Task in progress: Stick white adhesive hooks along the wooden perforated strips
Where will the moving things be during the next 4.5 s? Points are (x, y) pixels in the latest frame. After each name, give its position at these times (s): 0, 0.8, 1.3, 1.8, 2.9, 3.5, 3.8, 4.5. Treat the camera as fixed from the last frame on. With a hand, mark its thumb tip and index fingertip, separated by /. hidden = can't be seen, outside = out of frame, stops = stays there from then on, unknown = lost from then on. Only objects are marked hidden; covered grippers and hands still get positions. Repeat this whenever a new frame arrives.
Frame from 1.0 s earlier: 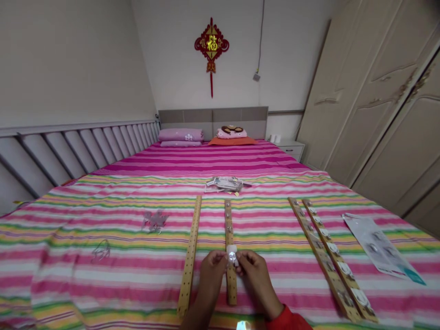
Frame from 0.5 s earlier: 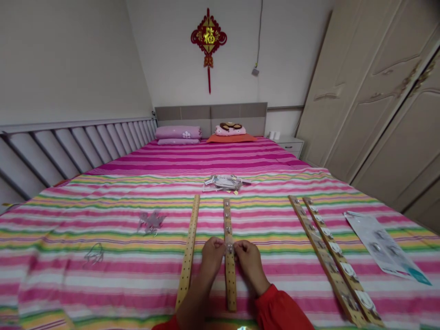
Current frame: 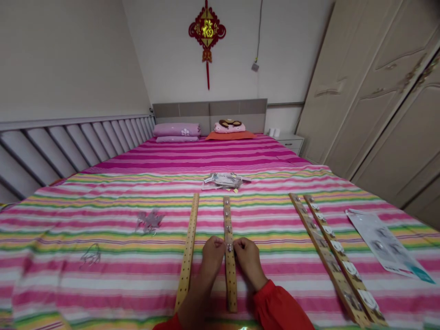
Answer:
clear adhesive hook: hidden hidden hidden hidden (162, 239) (179, 234) (186, 235) (220, 271)
clear adhesive hook: hidden hidden hidden hidden (147, 239) (152, 239) (155, 239) (161, 241)
left hand: (224, 244)/(224, 244) (227, 256)/(226, 247) (150, 241)/(151, 240) (153, 238)/(156, 242) (154, 245)/(154, 250) (154, 239)/(152, 240) (166, 236)/(166, 234) (216, 269)/(212, 268)
right hand: (235, 242)/(233, 248) (237, 242)/(235, 246) (238, 253)/(237, 253) (237, 254)/(236, 255) (172, 241)/(172, 246) (183, 236)/(185, 240) (191, 238)/(194, 244) (224, 278)/(229, 285)

